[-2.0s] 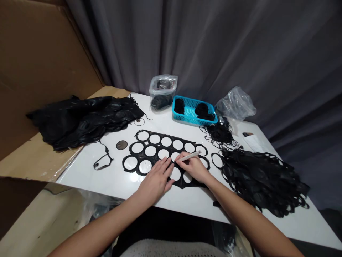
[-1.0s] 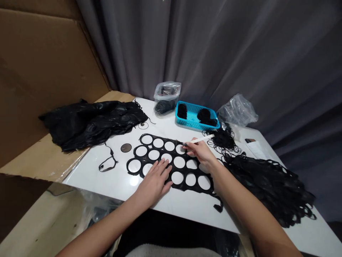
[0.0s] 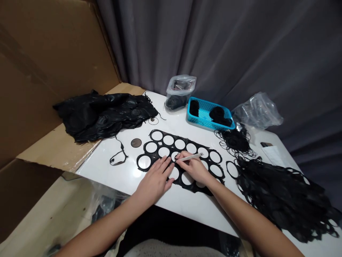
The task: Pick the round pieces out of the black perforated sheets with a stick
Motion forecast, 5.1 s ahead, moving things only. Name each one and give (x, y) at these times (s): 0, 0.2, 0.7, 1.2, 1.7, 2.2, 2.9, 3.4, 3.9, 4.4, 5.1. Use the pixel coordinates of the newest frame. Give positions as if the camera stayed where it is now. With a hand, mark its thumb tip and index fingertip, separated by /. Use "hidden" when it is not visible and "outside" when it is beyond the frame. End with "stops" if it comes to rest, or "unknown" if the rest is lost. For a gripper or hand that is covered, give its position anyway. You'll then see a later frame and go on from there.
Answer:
white stick: (190, 157) (190, 156) (183, 172) (197, 134) (176, 150) (175, 150) (175, 149) (174, 149) (196, 129) (161, 142) (160, 145)
bunch of thin black rings: (178, 156) (177, 156) (176, 157) (180, 142) (166, 150) (168, 145) (164, 150) (164, 150) (185, 132) (152, 146) (150, 147)
left hand: (172, 178)/(175, 164) (172, 178)/(175, 164) (171, 177)/(175, 164) (166, 174)/(167, 161) (161, 173)/(162, 161) (161, 173)/(162, 161) (160, 173)/(162, 161) (159, 174)/(162, 161) (159, 173)/(161, 162) (150, 169)/(150, 157) (150, 169)/(149, 157)
right hand: (178, 160)/(180, 164) (178, 159)/(179, 163) (178, 163)/(174, 165) (181, 136)/(187, 139) (164, 155)/(168, 158) (173, 145)/(173, 150) (163, 156)/(166, 158) (163, 155)/(166, 158) (182, 130)/(185, 135) (150, 148)/(156, 150) (150, 152)/(153, 154)

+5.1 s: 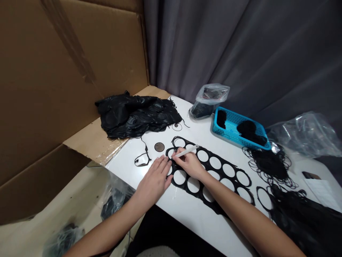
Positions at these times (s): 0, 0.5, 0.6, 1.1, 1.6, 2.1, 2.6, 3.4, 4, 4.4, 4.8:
white stick: (185, 151) (211, 129) (211, 129) (181, 166) (179, 168) (187, 150) (199, 167) (190, 168) (235, 163) (215, 181) (209, 188)
bunch of thin black rings: (175, 152) (198, 130) (197, 133) (170, 166) (169, 166) (180, 146) (184, 173) (187, 168) (218, 163) (200, 177) (197, 179)
left hand: (172, 174)/(172, 162) (172, 174)/(172, 162) (172, 174)/(172, 163) (164, 191)/(167, 181) (163, 191)/(167, 181) (162, 190)/(167, 181) (175, 198)/(180, 186) (172, 195)/(179, 188) (178, 189)/(180, 187) (186, 202)/(192, 193) (185, 202)/(191, 192)
right hand: (174, 156)/(177, 160) (196, 132)/(197, 136) (194, 132)/(197, 136) (168, 173)/(172, 176) (167, 174)/(171, 178) (183, 150)/(184, 155) (184, 174)/(189, 176) (195, 169)/(192, 174) (219, 157)/(222, 162) (199, 184)/(204, 191) (195, 188)/(198, 197)

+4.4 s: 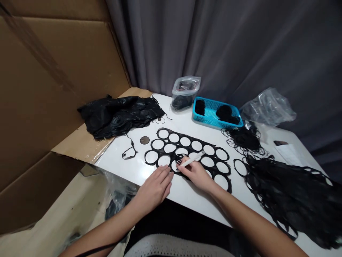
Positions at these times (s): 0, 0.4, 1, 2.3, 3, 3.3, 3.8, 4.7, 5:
white stick: (191, 160) (188, 167) (223, 145) (259, 153) (224, 171) (219, 175) (218, 180) (267, 172) (263, 179)
bunch of thin black rings: (180, 159) (178, 162) (204, 149) (235, 152) (209, 167) (204, 172) (204, 173) (241, 168) (240, 176)
left hand: (170, 183)/(175, 175) (169, 183)/(175, 174) (173, 180)/(178, 175) (179, 186)/(185, 176) (196, 192)/(202, 183) (196, 192)/(203, 183) (195, 191)/(202, 183) (210, 197)/(218, 187) (211, 197)/(217, 188)
right hand: (178, 166)/(184, 170) (177, 170)/(179, 176) (206, 146)/(209, 150) (235, 148)/(238, 153) (208, 171)/(213, 178) (204, 176)/(208, 182) (205, 179)/(207, 186) (249, 165)/(254, 167) (242, 176)/(247, 182)

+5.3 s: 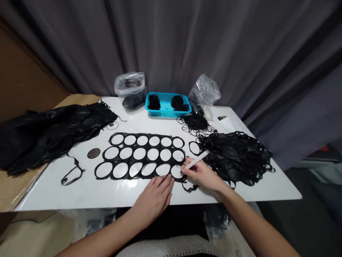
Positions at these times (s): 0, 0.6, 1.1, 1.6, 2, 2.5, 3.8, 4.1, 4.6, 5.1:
white stick: (196, 160) (206, 107) (196, 170) (194, 171) (188, 182) (194, 146) (204, 124) (204, 122) (190, 139) (187, 136)
bunch of thin black rings: (186, 163) (198, 116) hidden hidden hidden hidden hidden hidden hidden hidden
bunch of thin black rings: hidden hidden hidden hidden hidden hidden (193, 131) (192, 131) (184, 136) (177, 140)
left hand: (170, 192)/(175, 180) (176, 205)/(185, 190) (177, 201)/(181, 187) (178, 204)/(181, 189) (177, 204)/(181, 188) (178, 182)/(179, 167) (177, 183)/(177, 168) (174, 179)/(177, 166) (171, 163)/(175, 153) (172, 164)/(174, 153)
right hand: (182, 168)/(187, 171) (197, 117)/(200, 116) (182, 175)/(184, 179) (181, 175)/(183, 180) (187, 169)/(182, 169) (183, 151)/(184, 155) (195, 127)/(197, 130) (192, 126)/(197, 128) (185, 136)/(188, 136) (177, 140)/(181, 143)

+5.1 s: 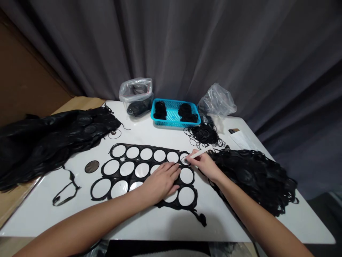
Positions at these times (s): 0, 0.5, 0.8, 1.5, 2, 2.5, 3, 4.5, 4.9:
white stick: (198, 153) (197, 157) (189, 173) (221, 141) (210, 142) (183, 156) (195, 141) (195, 134) (195, 130)
bunch of thin black rings: (185, 157) (186, 158) (185, 158) (203, 146) (194, 143) (173, 157) (192, 136) (184, 137) (179, 139)
left hand: (179, 185)/(182, 171) (184, 187)/(185, 173) (183, 188)/(186, 173) (182, 185)/(186, 174) (164, 172)/(169, 166) (166, 179)/(170, 166) (166, 180)/(170, 166) (155, 181)/(158, 168) (148, 177)/(149, 164)
right hand: (186, 157)/(191, 160) (186, 161)/(187, 163) (187, 167)/(183, 167) (206, 141)/(210, 142) (195, 144)/(200, 145) (173, 161)/(174, 162) (192, 141)/(191, 143) (185, 137)/(186, 141) (177, 134)/(182, 135)

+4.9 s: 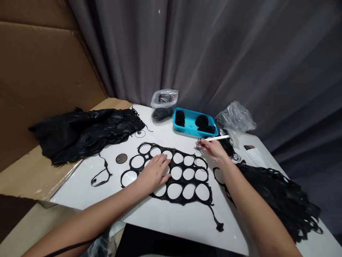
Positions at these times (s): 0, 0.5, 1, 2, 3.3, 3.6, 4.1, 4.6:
white stick: (215, 138) (177, 152) (171, 169) (162, 150) (159, 138) (153, 146) (148, 157) (179, 130)
bunch of thin black rings: (199, 144) (167, 154) (165, 156) (153, 153) (146, 147) (143, 149) (142, 150) (166, 136)
left hand: (169, 174)/(171, 162) (161, 175)/(164, 162) (161, 175)/(164, 162) (151, 173)/(152, 160) (142, 168)/(142, 159) (143, 168)/(143, 159) (143, 168)/(142, 159) (137, 166)/(137, 157)
right hand: (198, 140)/(202, 141) (165, 157)/(170, 159) (168, 160)/(167, 163) (152, 155)/(157, 159) (147, 143)/(151, 146) (142, 153)/(146, 155) (142, 157)/(143, 162) (164, 131)/(167, 133)

